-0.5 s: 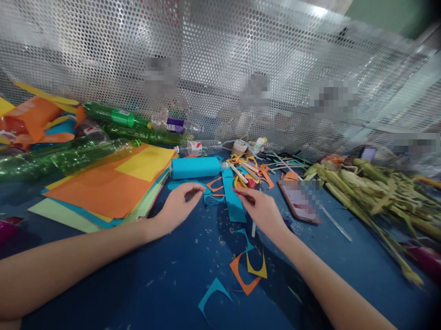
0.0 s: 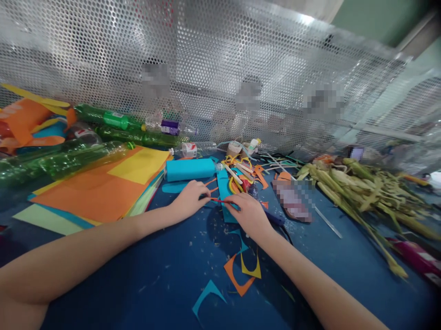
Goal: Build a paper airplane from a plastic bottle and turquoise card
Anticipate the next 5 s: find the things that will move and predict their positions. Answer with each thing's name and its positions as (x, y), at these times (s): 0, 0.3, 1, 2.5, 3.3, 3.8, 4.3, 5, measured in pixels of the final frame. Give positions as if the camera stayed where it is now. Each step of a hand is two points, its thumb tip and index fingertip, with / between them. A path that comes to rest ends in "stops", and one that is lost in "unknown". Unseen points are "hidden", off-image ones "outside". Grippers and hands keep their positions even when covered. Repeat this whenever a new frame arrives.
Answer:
thin red stick: (216, 200) (216, 204) (219, 202) (220, 197) (224, 197) (224, 195) stops
rounded turquoise card blade: (176, 188) (176, 188) (176, 188) (176, 188) (176, 188) (193, 189) (189, 188) (202, 204)
left hand: (212, 198)/(212, 198) (210, 195)/(214, 196) (212, 196)/(220, 188) (215, 193)/(219, 197) (197, 186)/(199, 187) (190, 188)/(192, 188) (188, 188)/(193, 180) (212, 188)/(210, 186)
right hand: (227, 204)/(224, 203) (224, 206)/(221, 206) (227, 204)/(225, 204) (229, 201)/(226, 198) (232, 199)/(224, 196) (231, 200)/(225, 193) (232, 201)/(222, 194) (228, 198)/(227, 198)

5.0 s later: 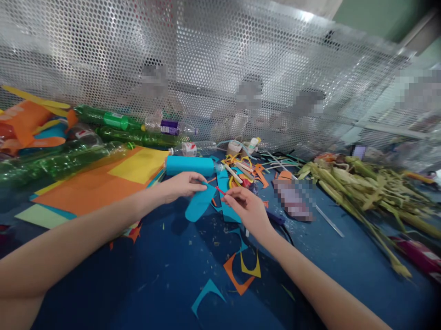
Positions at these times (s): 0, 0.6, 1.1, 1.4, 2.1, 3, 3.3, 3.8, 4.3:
thin red stick: (222, 192) (217, 201) (217, 201) (218, 203) (212, 207) (212, 206) (211, 207) (214, 219) (213, 218)
rounded turquoise card blade: (200, 204) (211, 220) (212, 220) (216, 224) (209, 230) (206, 226) (207, 228) (212, 232) (211, 231)
dark blue hot glue gun: (272, 215) (272, 215) (272, 215) (272, 215) (272, 215) (272, 215) (272, 215) (272, 215) (257, 204)
left hand: (210, 188)/(209, 186) (215, 205)/(217, 200) (215, 202)/(216, 202) (215, 205)/(218, 206) (207, 209)/(211, 208) (206, 206)/(209, 208) (206, 209)/(210, 210) (210, 230)/(213, 226) (209, 222)/(213, 220)
right hand: (226, 198)/(225, 198) (224, 205)/(221, 204) (225, 204)/(222, 201) (224, 206)/(220, 203) (219, 211)/(215, 207) (220, 209)/(216, 209) (220, 211)/(216, 212) (221, 218)/(220, 219) (264, 215)/(263, 204)

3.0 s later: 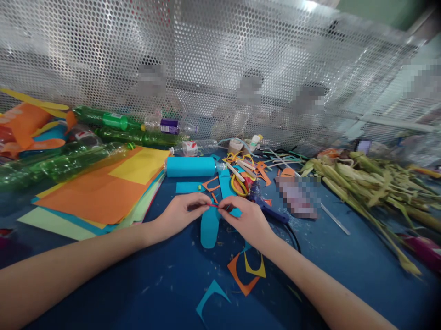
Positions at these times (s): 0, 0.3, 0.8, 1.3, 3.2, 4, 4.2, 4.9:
thin red stick: (214, 206) (214, 208) (217, 219) (217, 219) hidden hidden (219, 231) (220, 231)
rounded turquoise card blade: (209, 227) (210, 230) (216, 234) (215, 233) hidden hidden (215, 233) (213, 233)
dark blue hot glue gun: (265, 206) (265, 206) (265, 206) (262, 203) (236, 201) (237, 201) (240, 201) (267, 188)
left hand: (208, 207)/(212, 208) (209, 210)/(213, 210) (213, 231)/(216, 227) (212, 222)/(216, 220) unknown
right hand: (224, 210)/(219, 210) (223, 211)/(219, 212) (224, 218)/(224, 220) (267, 214)/(266, 203) (229, 207)/(244, 226) (231, 208)/(247, 225) (234, 209)/(252, 226) (255, 197)/(260, 202)

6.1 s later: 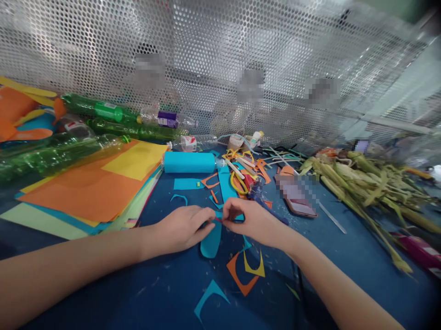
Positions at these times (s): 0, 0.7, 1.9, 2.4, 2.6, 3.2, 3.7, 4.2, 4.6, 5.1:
thin red stick: (218, 219) (212, 209) (212, 213) (214, 212) stops
left hand: (212, 226)/(213, 221) (210, 249)/(212, 248) (214, 249)/(214, 246) (210, 210)/(213, 208) (212, 213)/(213, 213) (209, 214)/(211, 214) (212, 215)/(212, 219) (211, 217)/(211, 221) (209, 213)/(214, 214) (213, 214)/(214, 215)
right hand: (227, 221)/(226, 219) (221, 212)/(216, 211) (221, 212)/(216, 209) (223, 214)/(218, 211) (222, 214)/(219, 212) (221, 214)/(219, 216) (220, 216)/(220, 219) (224, 217)/(221, 213) stops

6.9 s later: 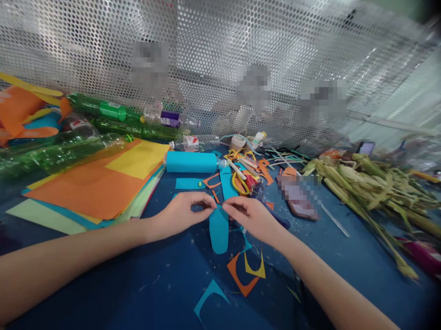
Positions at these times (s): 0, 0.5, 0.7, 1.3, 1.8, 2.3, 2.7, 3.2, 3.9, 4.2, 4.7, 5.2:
rounded turquoise card blade: (219, 229) (220, 228) (218, 228) (218, 227) (218, 227) (221, 226) (228, 235) (232, 234) (232, 237) (232, 238) (229, 238) (213, 235)
left hand: (211, 210)/(217, 210) (212, 209)/(216, 209) (214, 209)/(214, 207) (213, 207)/(215, 207) (214, 209)/(216, 205) (214, 207)/(217, 205) (217, 213)/(217, 210) (218, 216)/(217, 214) (217, 216)/(216, 218) (217, 219)/(216, 219) (214, 219)/(217, 216) (212, 212)/(218, 212)
right hand: (225, 205)/(221, 210) (227, 209)/(222, 211) (227, 210)/(221, 210) (228, 205)/(223, 212) (229, 208)/(224, 211) (227, 208)/(224, 206) (224, 211)/(221, 210) (225, 212)/(219, 212) (224, 217)/(221, 219) (224, 217)/(221, 218) (225, 212)/(222, 214) (224, 210)/(220, 215)

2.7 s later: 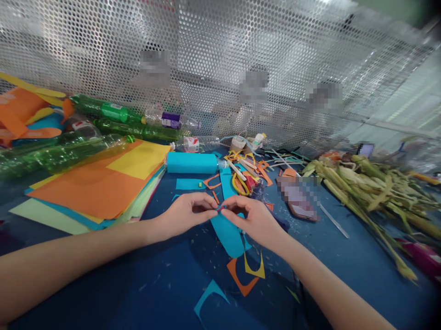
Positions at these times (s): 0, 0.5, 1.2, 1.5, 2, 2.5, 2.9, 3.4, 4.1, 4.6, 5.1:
rounded turquoise card blade: (228, 235) (231, 234) (232, 237) (232, 237) (229, 238) (213, 235) (210, 233) (210, 233) (213, 227) stops
right hand: (224, 211)/(221, 210) (225, 212)/(219, 212) (224, 217)/(221, 219) (224, 217)/(221, 218) (225, 212)/(222, 214) (224, 210)/(220, 215) (224, 213)/(221, 217) (225, 214)/(221, 215) (225, 211)/(222, 211) (225, 208)/(221, 213) (224, 207)/(219, 206)

